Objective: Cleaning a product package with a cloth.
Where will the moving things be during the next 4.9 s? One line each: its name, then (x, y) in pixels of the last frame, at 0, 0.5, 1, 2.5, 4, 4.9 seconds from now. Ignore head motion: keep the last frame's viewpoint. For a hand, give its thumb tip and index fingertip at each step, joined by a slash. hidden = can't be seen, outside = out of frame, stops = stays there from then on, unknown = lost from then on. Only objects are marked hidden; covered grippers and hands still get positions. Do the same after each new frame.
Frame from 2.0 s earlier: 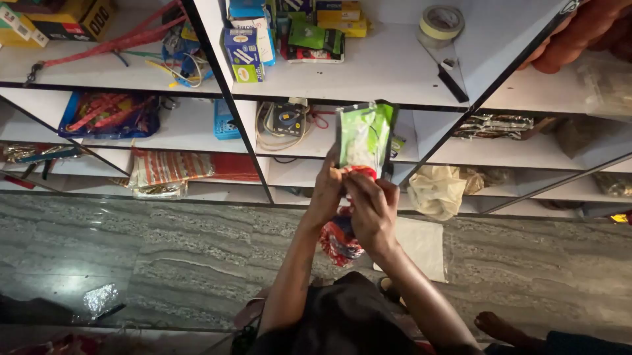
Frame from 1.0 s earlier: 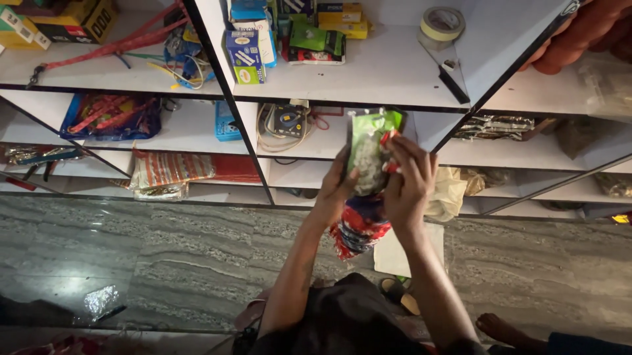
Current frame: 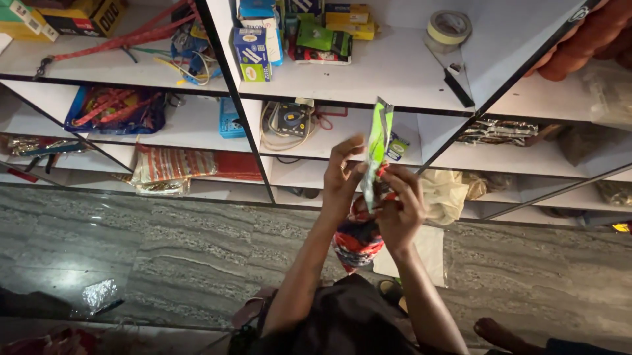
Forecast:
green and black product pouch: (377, 152) (369, 146) (357, 145) (385, 160) (385, 164) (376, 153)
left hand: (366, 165)/(354, 139) (342, 174)/(359, 152) (325, 169)/(335, 139) (346, 181)/(359, 157) (350, 185)/(364, 162) (337, 176)/(352, 152)
right hand: (394, 191)/(383, 177) (384, 191)/(368, 172) (381, 198)/(370, 174) (396, 187)/(371, 173) (398, 174)/(382, 157) (368, 187)/(365, 177)

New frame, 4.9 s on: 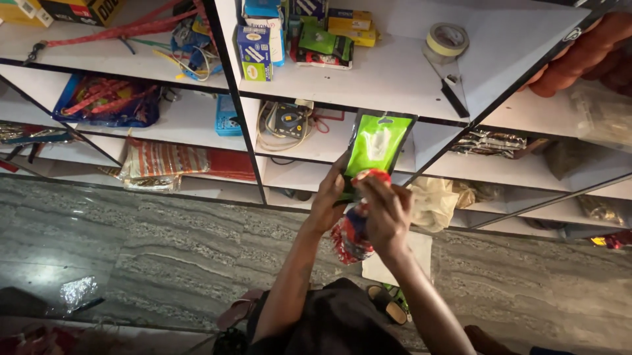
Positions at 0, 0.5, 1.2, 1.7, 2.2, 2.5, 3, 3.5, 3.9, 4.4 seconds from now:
green and black product pouch: (376, 155) (371, 151) (378, 156) (383, 161) (391, 169) (389, 167) (388, 167) (387, 167) (379, 158) (376, 150)
red, white and navy patterned cloth: (354, 225) (344, 231) (365, 222) (364, 225) (367, 227) (366, 226) (364, 228) (361, 230) (360, 227) (343, 238)
left hand: (338, 176)/(352, 152) (321, 181)/(347, 150) (349, 179)/(356, 153) (357, 185)/(364, 158) (365, 194)/(373, 169) (362, 194)/(371, 167) (359, 194)/(367, 169) (359, 194)/(367, 166) (346, 183)/(358, 155) (329, 182)/(353, 149)
right hand: (368, 188)/(365, 177) (352, 203)/(342, 192) (413, 177)/(395, 157) (407, 184)/(393, 156) (421, 176)/(411, 151) (403, 188)/(385, 175) (410, 183)/(391, 171) (399, 190)/(384, 173) (391, 195)/(373, 180) (356, 202)/(350, 194)

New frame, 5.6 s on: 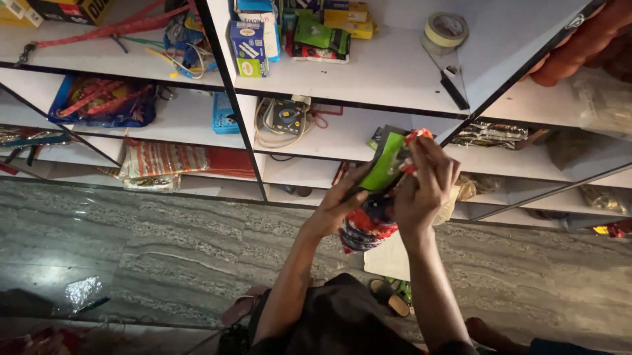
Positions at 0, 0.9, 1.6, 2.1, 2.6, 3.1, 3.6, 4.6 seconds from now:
green and black product pouch: (389, 166) (388, 170) (388, 165) (381, 158) (383, 160) (383, 160) (372, 151) (368, 148)
red, white and navy patterned cloth: (370, 217) (369, 221) (367, 222) (357, 227) (360, 226) (360, 222) (351, 227) (354, 224)
left hand: (366, 196)/(372, 164) (367, 195)/(372, 166) (365, 195)/(369, 165) (351, 187)/(355, 158) (353, 187)/(360, 161) (351, 186)/(358, 160) (339, 178)/(345, 151) (318, 182)/(347, 144)
right hand: (422, 170)/(411, 141) (398, 169)/(387, 157) (411, 181)/(397, 159) (390, 193)/(375, 177) (391, 184)/(375, 167) (391, 182)/(374, 169) (376, 199)/(361, 185) (375, 184)/(368, 172)

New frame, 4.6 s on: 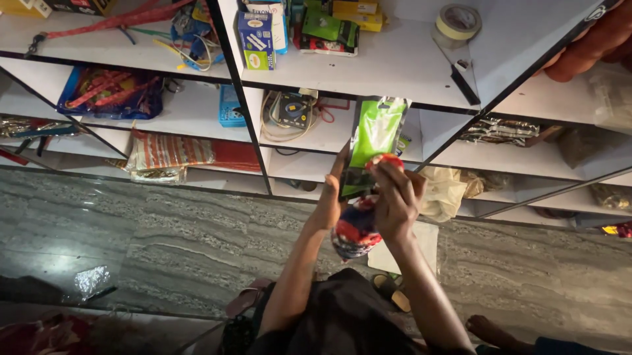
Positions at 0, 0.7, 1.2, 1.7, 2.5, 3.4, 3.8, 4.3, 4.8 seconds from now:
green and black product pouch: (374, 144) (366, 136) (358, 137) (374, 145) (364, 155) (364, 143) (382, 152) (385, 158) (391, 159)
red, white and navy patterned cloth: (358, 221) (344, 225) (357, 226) (369, 219) (354, 233) (360, 226) (367, 228) stops
left hand: (324, 178)/(354, 140) (318, 178)/(341, 133) (333, 170)/(337, 132) (348, 165)/(352, 146) (352, 167)/(360, 151) (348, 165)/(347, 141) (360, 172)/(367, 155) (361, 177)/(366, 156) (367, 181)/(368, 161)
right hand: (381, 181)/(374, 169) (346, 199)/(346, 189) (375, 187)/(374, 181) (406, 191)/(392, 169) (382, 202)/(365, 186) (401, 196)/(385, 173) (406, 178)/(386, 161) (407, 173)/(383, 154) (417, 169)/(400, 139)

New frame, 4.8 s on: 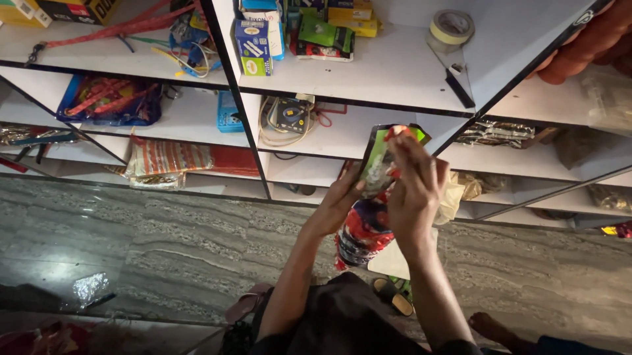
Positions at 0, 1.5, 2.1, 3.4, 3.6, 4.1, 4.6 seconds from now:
green and black product pouch: (387, 162) (353, 143) (344, 140) (374, 160) (378, 161) (375, 164) (368, 160)
red, white and navy patterned cloth: (366, 225) (350, 229) (351, 227) (359, 220) (356, 228) (355, 224) (363, 220)
left hand: (363, 183)/(364, 164) (332, 170)/(343, 149) (325, 167)/(334, 145) (350, 180)/(358, 163) (354, 181)/(361, 160) (352, 183)/(357, 162) (346, 180)/(353, 164)
right hand: (412, 171)/(395, 141) (377, 195)/(364, 183) (379, 198)/(363, 181) (390, 176)/(371, 159) (401, 175)/(383, 153) (382, 179)/(368, 165) (400, 182)/(384, 161)

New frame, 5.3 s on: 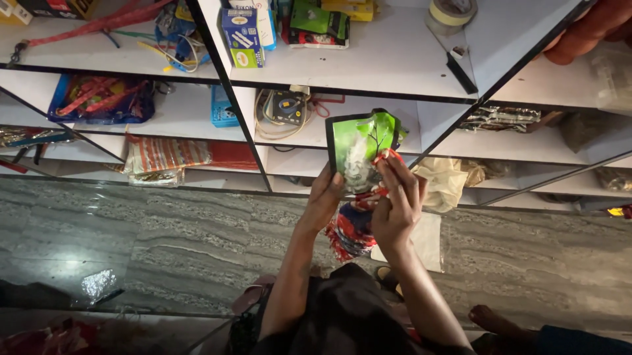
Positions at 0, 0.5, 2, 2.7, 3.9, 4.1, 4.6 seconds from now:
green and black product pouch: (360, 153) (348, 148) (370, 159) (359, 156) (365, 157) (362, 157) (375, 161)
left hand: (340, 174)/(349, 154) (327, 171)/(337, 151) (347, 175)/(355, 155) (337, 174)/(344, 155) (344, 177)/(349, 162) (339, 175)/(349, 160) (347, 179)/(351, 156)
right hand: (392, 191)/(382, 162) (378, 212)/(370, 185) (385, 182)/(371, 157) (385, 176)/(372, 149) (380, 176)/(360, 157) (395, 167)/(381, 147) (382, 176)/(364, 160)

